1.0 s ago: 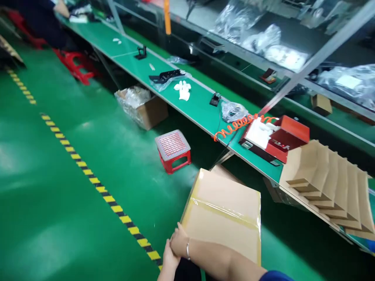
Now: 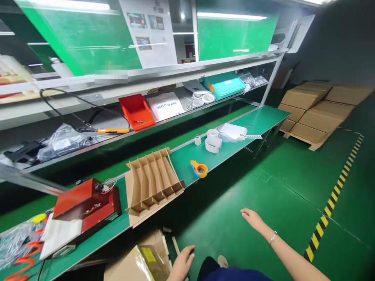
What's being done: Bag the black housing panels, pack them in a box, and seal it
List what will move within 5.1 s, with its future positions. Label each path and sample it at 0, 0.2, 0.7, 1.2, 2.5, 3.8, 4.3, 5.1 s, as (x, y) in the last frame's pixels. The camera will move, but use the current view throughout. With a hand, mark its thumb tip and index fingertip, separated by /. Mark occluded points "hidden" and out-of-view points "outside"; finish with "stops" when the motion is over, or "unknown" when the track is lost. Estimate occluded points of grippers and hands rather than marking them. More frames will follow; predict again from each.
loose loop of white label strip: (213, 145) (213, 145) (211, 146) (209, 149) (215, 151) stops
coiled white label roll: (213, 134) (213, 134) (213, 134) (213, 134) (213, 134) (213, 134) (215, 137) (220, 139)
white label with QR code: hidden hidden hidden hidden (223, 141) (215, 142) (208, 139) (216, 132)
left hand: (194, 253)/(195, 249) (201, 235)/(203, 233) (200, 168)/(201, 165) (219, 139)/(217, 138) (220, 139)/(220, 140) (223, 139)/(222, 142) (214, 137)/(215, 137) (225, 132)/(225, 134)
right hand: (242, 215)/(237, 214) (231, 193)/(227, 193) (218, 147)/(216, 145) (221, 142)/(219, 144) (224, 140)/(223, 141) (219, 138)/(216, 136) (223, 136)/(223, 138) (225, 131)/(224, 132)

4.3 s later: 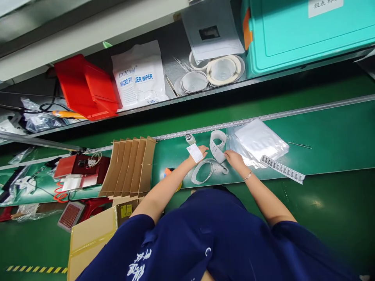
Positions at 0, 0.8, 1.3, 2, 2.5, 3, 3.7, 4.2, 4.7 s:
taped cardboard box: (97, 238) (97, 238) (97, 238) (97, 238) (97, 238) (97, 238) (82, 226) (97, 217) (100, 216)
coiled white label roll: (218, 144) (224, 151) (228, 150) (225, 149) (225, 149) (225, 149) hidden hidden hidden
white label with QR code: (195, 153) (215, 146) (209, 148) (171, 186) (133, 256) outside (105, 230) stops
small white printed label: hidden hidden hidden (186, 172) (150, 248) (130, 240) (130, 209) stops
left hand: (206, 154)/(210, 152) (229, 152)/(228, 154) (223, 151)/(224, 150) (184, 180)/(190, 178) (147, 247)/(152, 245) (113, 266)/(115, 263) (116, 216)/(115, 210) (114, 217)/(112, 211) (114, 217)/(112, 211)
right hand: (225, 154)/(223, 156) (229, 153)/(227, 151) (271, 152)/(266, 155) (192, 170)/(189, 168) (153, 239)/(158, 235) (131, 240)/(138, 236) (131, 209)/(132, 209) stops

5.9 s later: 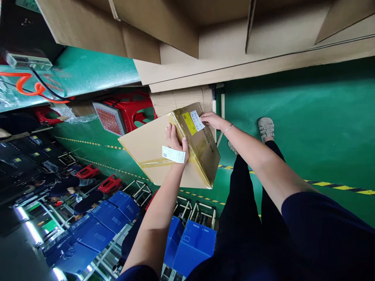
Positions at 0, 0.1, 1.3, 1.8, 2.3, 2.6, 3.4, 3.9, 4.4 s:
white label with QR code: (173, 155) (173, 155) (175, 154) (178, 155) (179, 170) (200, 116) (192, 121) stops
right hand: (196, 121)/(199, 120) (195, 121)/(199, 120) (206, 115)/(206, 126) (170, 149)/(171, 147) (178, 155)/(179, 159) (195, 114)/(195, 116) (188, 115)/(191, 116) stops

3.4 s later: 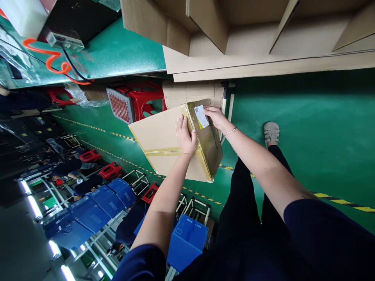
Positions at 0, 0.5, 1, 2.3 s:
taped cardboard box: (176, 141) (176, 141) (175, 140) (170, 146)
right hand: (198, 110)/(201, 111) (199, 111)/(201, 111) (198, 111)/(200, 112) (210, 107)/(209, 117)

